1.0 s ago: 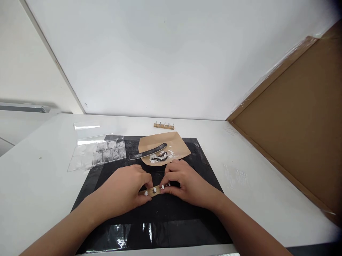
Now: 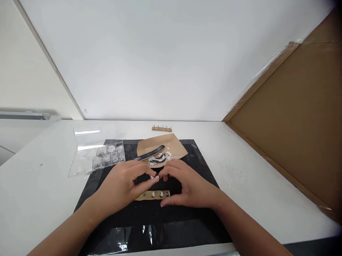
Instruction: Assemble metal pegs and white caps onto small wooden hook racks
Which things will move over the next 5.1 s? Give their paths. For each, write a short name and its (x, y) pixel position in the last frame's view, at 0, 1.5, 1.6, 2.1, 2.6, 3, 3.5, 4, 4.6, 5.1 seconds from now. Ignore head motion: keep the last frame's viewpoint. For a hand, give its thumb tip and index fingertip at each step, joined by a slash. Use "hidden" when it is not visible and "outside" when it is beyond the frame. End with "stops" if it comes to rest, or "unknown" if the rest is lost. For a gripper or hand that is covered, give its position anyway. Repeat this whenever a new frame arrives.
black-and-white painted nail tip: (155, 177) (163, 182) (163, 183) (164, 182) (162, 184) (161, 183) (160, 182) (160, 178) stops
left hand: (156, 179)/(155, 177) (158, 186)/(162, 182) (158, 185)/(162, 183) (158, 185)/(164, 184) (154, 187)/(160, 187) (153, 185)/(158, 185) (155, 182)/(158, 185) (154, 179)/(162, 174) (153, 176)/(160, 174) (154, 177)/(160, 179)
right hand: (161, 209)/(160, 182) (168, 179)/(168, 193) (167, 179)/(168, 193) (167, 181)/(171, 193) (165, 182)/(168, 193) (164, 181)/(161, 188) (164, 177)/(163, 187) (163, 175)/(160, 181) (163, 176)/(162, 178) (162, 182)/(165, 186)

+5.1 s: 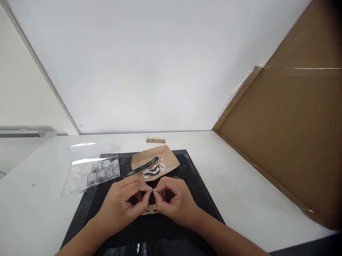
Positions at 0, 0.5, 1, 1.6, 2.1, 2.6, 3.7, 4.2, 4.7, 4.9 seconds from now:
left hand: (147, 192)/(152, 193) (147, 194)/(153, 193) (147, 195)/(151, 196) (147, 195)/(150, 200) (146, 196)/(150, 201) (148, 195)/(151, 197) stops

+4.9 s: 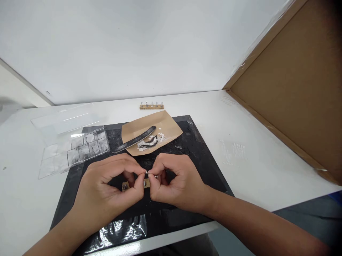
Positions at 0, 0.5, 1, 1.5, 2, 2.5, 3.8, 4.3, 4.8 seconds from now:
black-and-white painted nail tip: (146, 173) (142, 174) (144, 175) (144, 173) (148, 157) (155, 144) (139, 172) (130, 188) (133, 186)
left hand: (140, 175)/(145, 177) (139, 174)/(139, 178) (144, 175)/(141, 182) (142, 174)/(139, 179) (121, 147)/(124, 144) (124, 142)/(125, 147) (121, 150)/(126, 160) (110, 147)/(119, 154) (108, 146)/(119, 154)
right hand: (153, 179)/(159, 183) (147, 175)/(144, 176) (147, 170)/(143, 175) (145, 171)/(143, 178) (151, 159)/(148, 159) (157, 146)/(156, 149) (141, 175)/(140, 175) (132, 189)/(129, 191) (134, 188)/(133, 188)

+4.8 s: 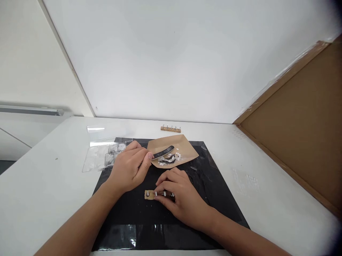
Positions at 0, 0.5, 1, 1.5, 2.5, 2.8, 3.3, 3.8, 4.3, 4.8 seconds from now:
clear nail tip: hidden hidden hidden hidden hidden hidden (205, 141) (183, 148) (183, 152) (180, 148)
left hand: (149, 154)/(153, 162) (150, 156)/(153, 163) (150, 156)/(152, 164) (143, 150)/(152, 144) (147, 154)/(152, 148) (147, 153)/(151, 148) (144, 149)/(146, 146) (155, 161)/(153, 157) (152, 166)/(155, 161) (148, 157)/(151, 155)
right hand: (156, 195)/(156, 195) (157, 196)/(158, 194) (155, 199)/(156, 196) (167, 185)/(167, 185) (219, 148)/(208, 139) (203, 145)/(201, 144) (206, 140)/(204, 142) (186, 147)/(182, 144) (183, 150)/(185, 151) (183, 148)/(180, 150)

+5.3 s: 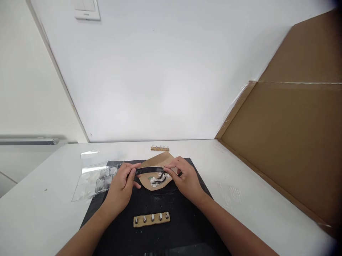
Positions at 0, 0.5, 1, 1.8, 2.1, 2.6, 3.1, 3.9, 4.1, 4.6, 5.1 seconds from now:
curved black nail file: (146, 170) (147, 174) (152, 173) stops
clear nail tip: (164, 169) (165, 169) (161, 167) (159, 167) (158, 170) (155, 173) (155, 172) (157, 168) stops
left hand: (135, 167)/(140, 164) (146, 176)/(146, 167) (151, 178)/(152, 180) (151, 177)/(154, 170) (152, 176)/(157, 173) (151, 177)/(147, 196) (150, 177)/(155, 180) (150, 179)/(156, 173) stops
right hand: (166, 167)/(165, 169) (167, 166)/(166, 168) (167, 166)/(164, 170) (163, 168)/(161, 170) (163, 169)/(164, 177) stops

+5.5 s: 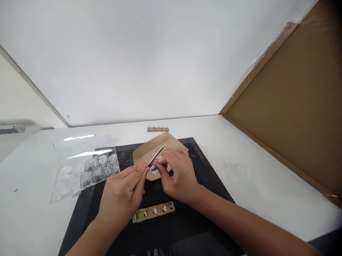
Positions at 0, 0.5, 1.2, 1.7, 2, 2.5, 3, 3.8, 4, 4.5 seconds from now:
curved black nail file: (151, 162) (149, 161) (149, 159) (153, 161) (155, 160) (154, 162) (152, 163) (141, 169) stops
clear nail tip: (153, 163) (155, 159) (155, 161) (158, 163) (156, 165) (155, 171) (154, 174) (131, 221) stops
left hand: (146, 172)/(154, 162) (146, 168)/(154, 159) (147, 163)/(150, 161) (147, 168)/(159, 161) (150, 169)/(156, 164) (150, 173)/(152, 171) (151, 176)/(150, 176) (123, 162)/(129, 165) stops
right hand: (158, 161)/(161, 170) (158, 156)/(160, 162) (158, 160)/(163, 162) (161, 159)/(166, 165) (159, 164)/(164, 171) (153, 173)/(160, 180) (150, 176)/(151, 170) (125, 231)/(130, 210) (126, 227)/(130, 211) (127, 231)/(134, 211)

